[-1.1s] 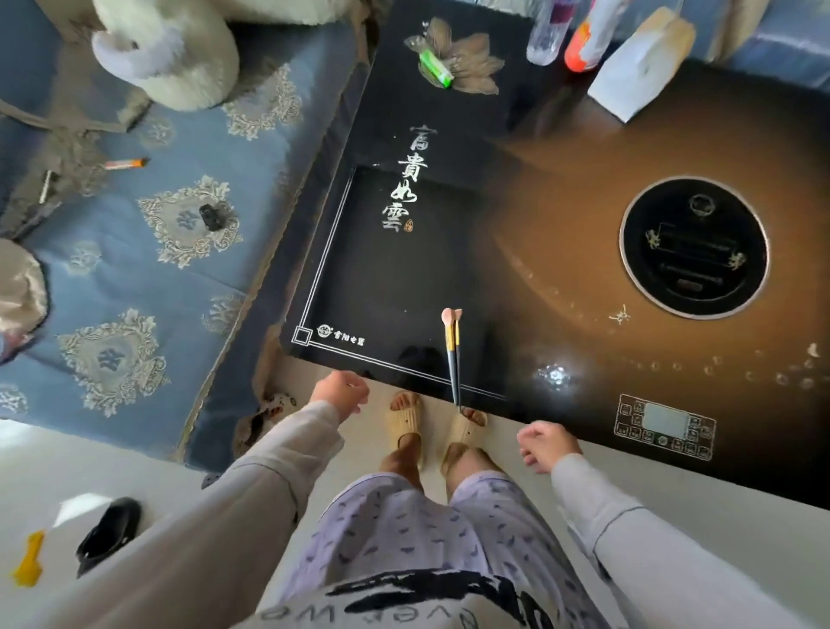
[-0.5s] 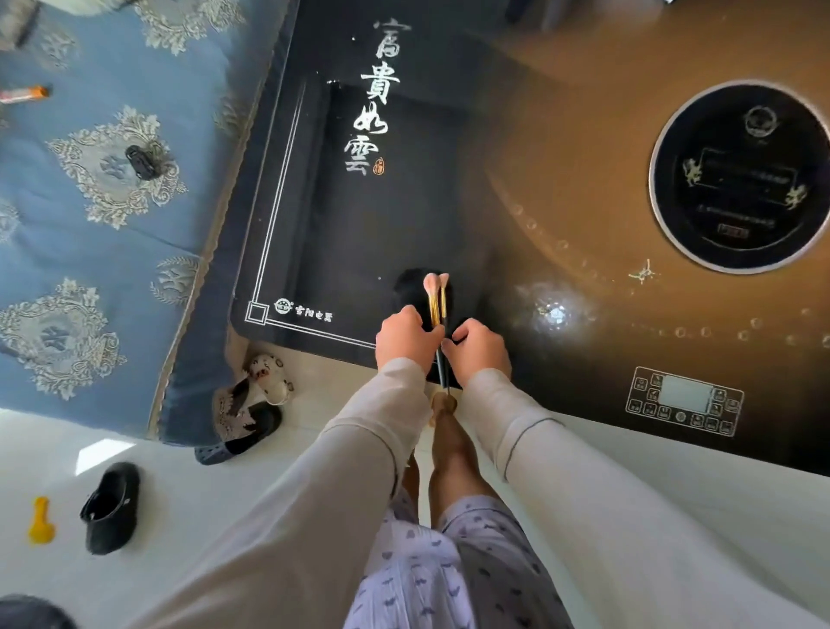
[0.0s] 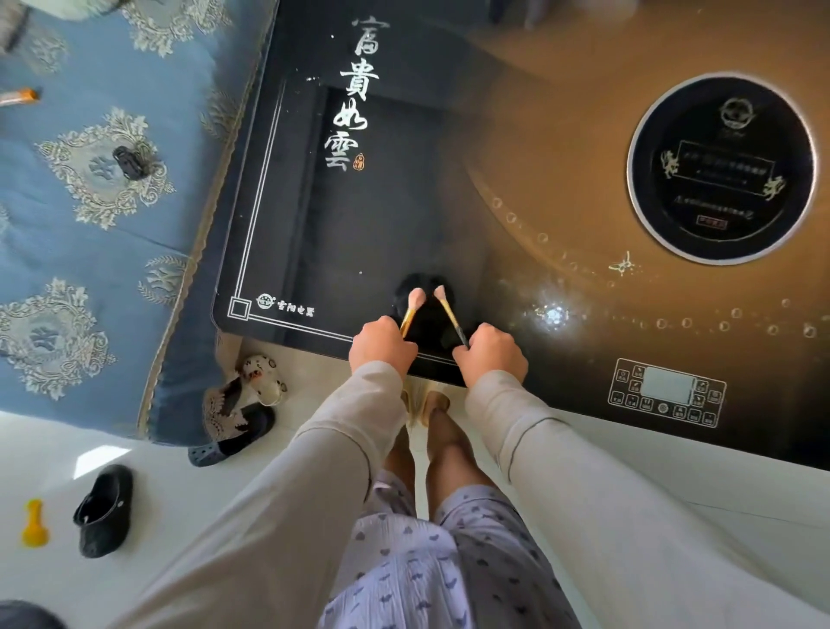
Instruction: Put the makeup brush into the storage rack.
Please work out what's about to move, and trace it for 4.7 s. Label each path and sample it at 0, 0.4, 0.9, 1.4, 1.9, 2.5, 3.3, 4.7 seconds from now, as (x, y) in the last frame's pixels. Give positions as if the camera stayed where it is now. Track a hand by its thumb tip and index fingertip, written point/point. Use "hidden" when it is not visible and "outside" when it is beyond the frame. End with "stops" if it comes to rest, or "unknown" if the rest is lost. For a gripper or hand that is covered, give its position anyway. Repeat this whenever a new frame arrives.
makeup brush with large pink tip and gold ferrule: (403, 331) (363, 425) (322, 422) (419, 389) (567, 494) (736, 601) outside outside
makeup brush with small brown tip and gold ferrule: (462, 337) (530, 407) (600, 466) outside outside outside outside outside
left hand: (404, 344)/(395, 343) (362, 432)/(360, 425) (320, 423)/(318, 423) (407, 373)/(406, 380) (550, 473)/(543, 465) (685, 558)/(698, 572) outside outside
right hand: (465, 344)/(471, 344) (533, 425)/(535, 423) (602, 491)/(598, 472) outside outside outside outside outside

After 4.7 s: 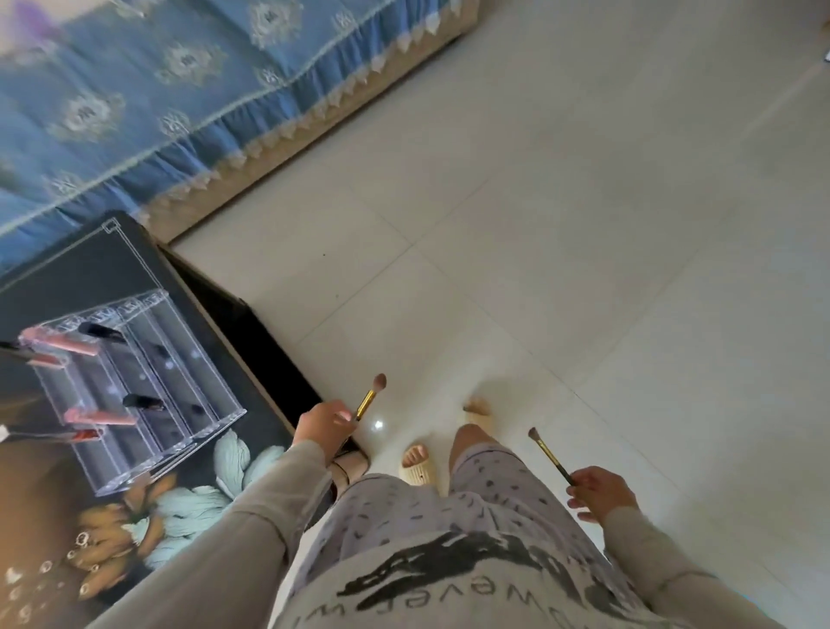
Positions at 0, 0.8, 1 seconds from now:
makeup brush with large pink tip and gold ferrule: (355, 419) (350, 410) (326, 387)
makeup brush with small brown tip and gold ferrule: (564, 473) (446, 251) (417, 239)
left hand: (350, 422)/(353, 422) (358, 417)/(358, 413) (335, 389)/(334, 385)
right hand: (572, 494)/(569, 486) (460, 254)/(453, 254) (429, 237)/(425, 240)

